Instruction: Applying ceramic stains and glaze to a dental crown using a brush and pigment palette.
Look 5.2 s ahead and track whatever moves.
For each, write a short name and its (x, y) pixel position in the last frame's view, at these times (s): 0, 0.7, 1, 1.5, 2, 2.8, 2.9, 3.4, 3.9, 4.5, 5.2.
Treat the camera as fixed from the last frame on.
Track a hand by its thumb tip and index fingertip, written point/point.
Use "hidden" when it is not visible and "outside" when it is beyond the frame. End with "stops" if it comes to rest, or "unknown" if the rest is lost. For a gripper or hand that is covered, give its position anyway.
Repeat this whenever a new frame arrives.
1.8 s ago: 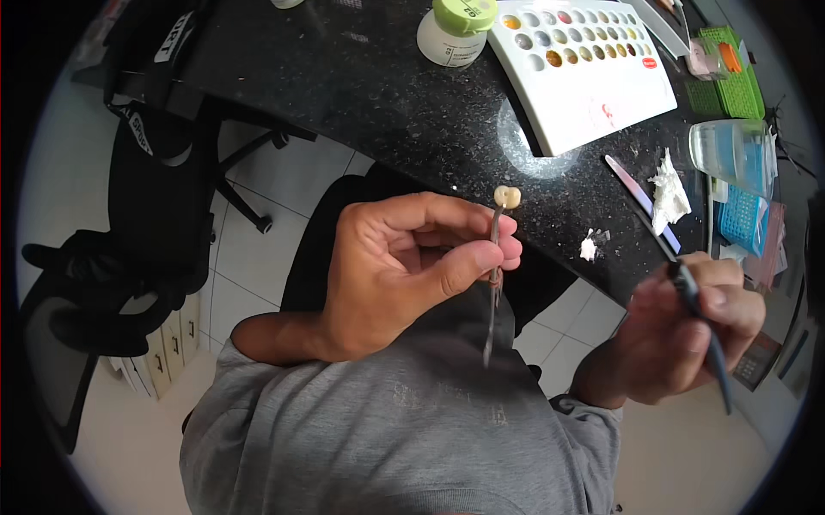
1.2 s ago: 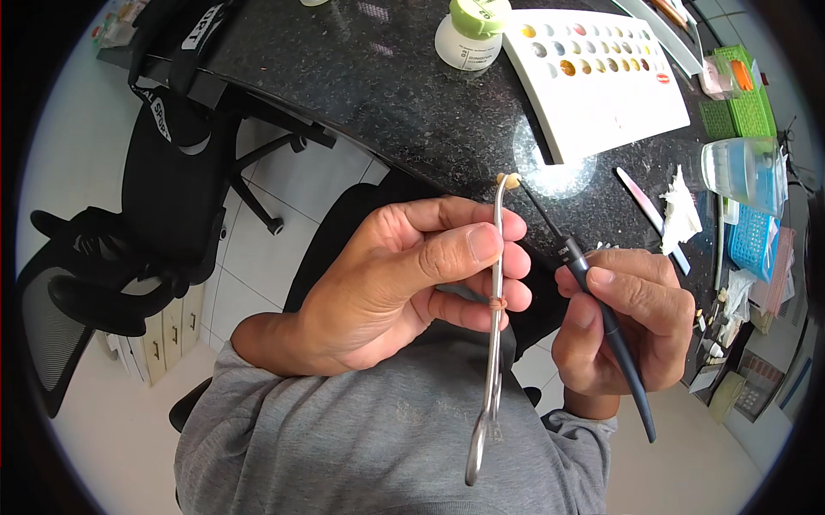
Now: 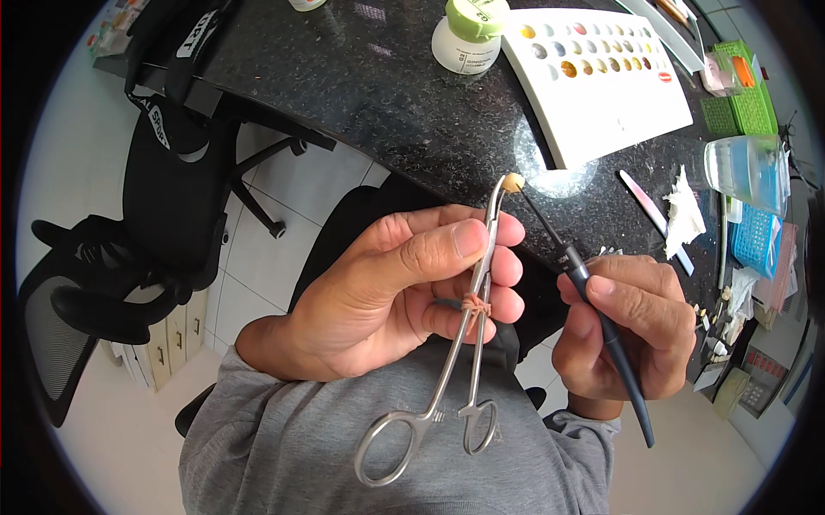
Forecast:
steel locking forceps: hidden (463, 303) (462, 305) (469, 311) (490, 314) (497, 315) (498, 316) (504, 319) (507, 317) (500, 319) (400, 243)
ivory ceramic dental crown: hidden (511, 179) (508, 180) (509, 182) (509, 185) (504, 186) (505, 185) (502, 191) (501, 198) (493, 203) (515, 204)
dark-handled fine brush: (590, 294) (588, 290) (591, 288) (589, 293) (590, 289) (579, 293) (590, 292) (651, 271) (609, 292) (597, 292) (672, 288)
right hand: (575, 294)/(603, 278) (575, 293)/(605, 275) (578, 286)/(606, 269) (572, 293)/(602, 278) (544, 290)/(592, 275) (564, 292)/(595, 275) (570, 292)/(600, 275) (609, 293)/(654, 269) (589, 297)/(623, 274) (574, 302)/(611, 279) (675, 319)/(686, 263)

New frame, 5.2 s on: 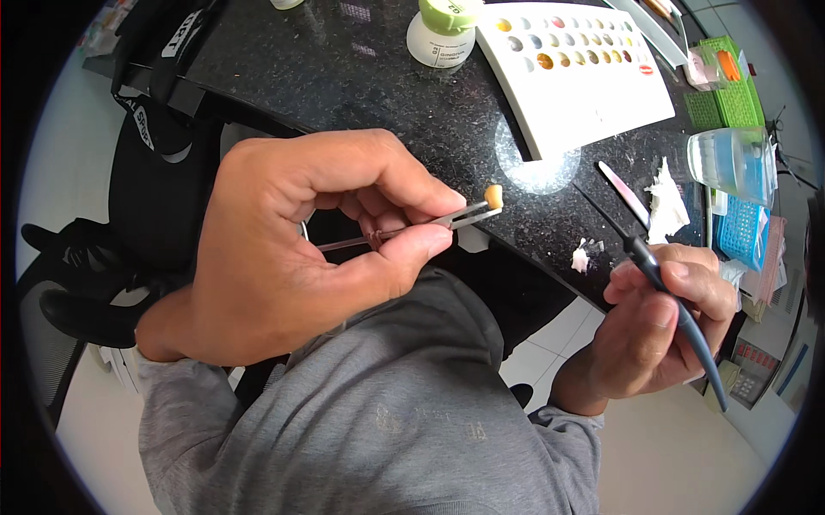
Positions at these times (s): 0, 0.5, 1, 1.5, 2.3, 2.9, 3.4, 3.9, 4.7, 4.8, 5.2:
steel locking forceps: (376, 238) (441, 212) (447, 213) (445, 212) (437, 208) (453, 254) (490, 306) (501, 308) (471, 279) (465, 275) (469, 272)
ivory ceramic dental crown: (494, 197) (473, 209) (473, 213) (470, 210) (465, 200) (483, 227) (500, 161) (505, 166) (479, 185) (470, 189) (468, 202)
dark-handled fine brush: (659, 281) (605, 291) (589, 292) (589, 293) (581, 286) (707, 281) (588, 292) (578, 293) (591, 313) (580, 311) (601, 324)
left hand: (422, 238)/(441, 206) (402, 212)/(424, 194) (440, 208)/(461, 189) (436, 209)/(465, 186) (410, 207)/(434, 178) (448, 267)/(463, 241) (478, 203)/(501, 211) (487, 218)/(508, 220) (473, 221)/(498, 233) stops
right hand: (662, 312)/(673, 255) (587, 302)/(624, 278) (570, 298)/(591, 273) (574, 298)/(595, 273) (562, 287)/(580, 266) (685, 300)/(722, 265) (544, 300)/(609, 290) (525, 299)/(593, 278) (545, 307)/(609, 299) (537, 309)/(601, 300) (563, 321)/(618, 309)

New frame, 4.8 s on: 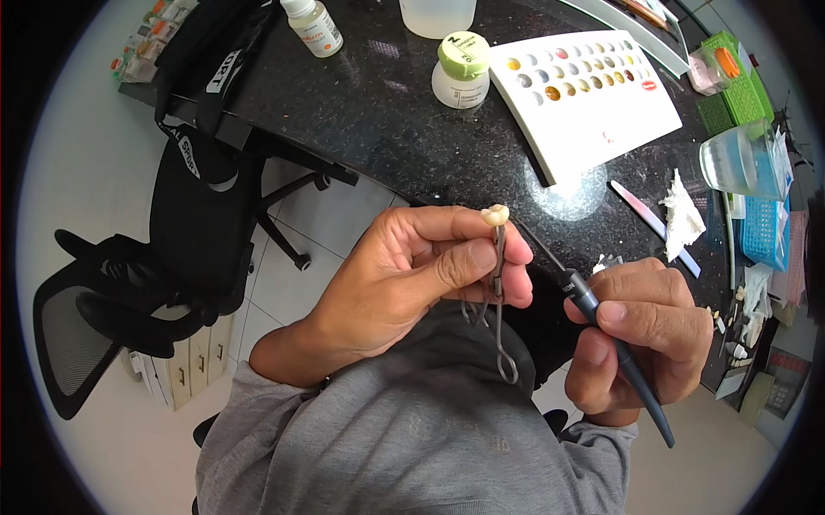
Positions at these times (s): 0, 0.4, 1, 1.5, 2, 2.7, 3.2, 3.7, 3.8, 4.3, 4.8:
steel locking forceps: (494, 291) (497, 289) (499, 288) (498, 289) (491, 298) (482, 256) (463, 262) (459, 280) (459, 284) (482, 278) (497, 253)
ivory ceramic dental crown: (495, 215) (495, 227) (488, 228) (484, 228) (466, 217) (505, 269) (475, 269) (468, 297) (467, 300) (495, 292) (520, 260)
dark-handled fine brush: (596, 317) (616, 328) (584, 325) (579, 324) (574, 316) (642, 322) (715, 293) (732, 178) (730, 177) (779, 227) (629, 328)
left hand: (497, 243)/(520, 256) (497, 244)/(519, 257) (492, 247)/(522, 257) (489, 248)/(518, 261) (474, 237)/(501, 259) (456, 248)/(481, 230) (455, 255)/(474, 233) (456, 273)/(477, 248) (455, 276)/(475, 249) (468, 272)/(490, 245) (462, 249)/(491, 233)
right hand: (559, 319)/(612, 303) (583, 329)/(628, 311) (572, 335)/(594, 315) (571, 335)/(587, 318) (565, 324)/(590, 307) (624, 336)/(650, 306) (699, 302)/(727, 274) (701, 156)/(708, 142) (700, 154)/(707, 142) (777, 221)/(775, 194) (614, 333)/(637, 314)

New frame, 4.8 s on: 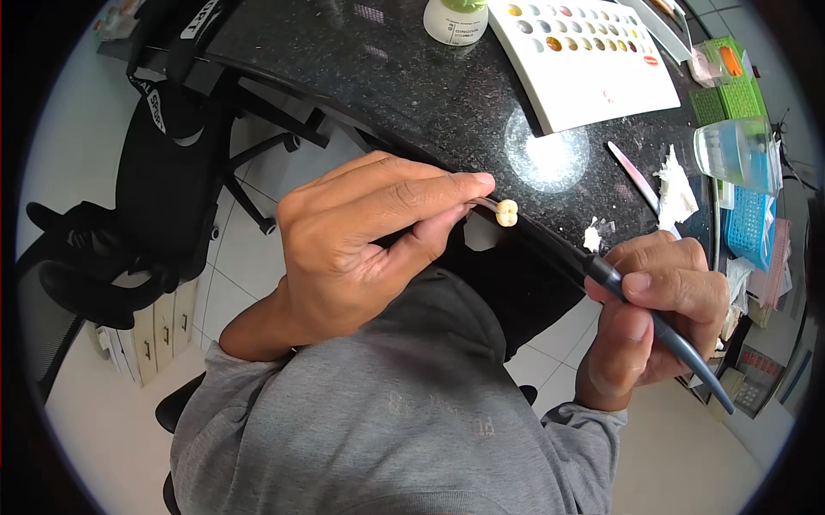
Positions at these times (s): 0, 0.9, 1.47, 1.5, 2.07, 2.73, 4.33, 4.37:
steel locking forceps: (481, 202) (482, 202) (482, 203) (481, 203) (483, 204) (448, 222) (483, 204) (483, 205)
ivory ceramic dental crown: (507, 212) (507, 214) (508, 215) (507, 215) (508, 216) (462, 234) (504, 215) (504, 215)
dark-handled fine brush: (630, 294) (626, 285) (621, 294) (623, 292) (622, 295) (764, 189) (679, 299) (662, 309)
left hand: (440, 197)/(476, 178) (445, 198)/(475, 178) (442, 200)/(475, 176) (443, 200)/(475, 176) (447, 199)/(475, 174) (439, 216)/(468, 183) (441, 199)/(480, 174) (442, 199)/(481, 175)
right hand: (612, 299)/(641, 278) (623, 298)/(638, 272) (618, 309)/(635, 276) (619, 312)/(635, 278) (611, 315)/(628, 281) (747, 162)/(756, 148) (685, 340)/(703, 303) (661, 340)/(684, 306)

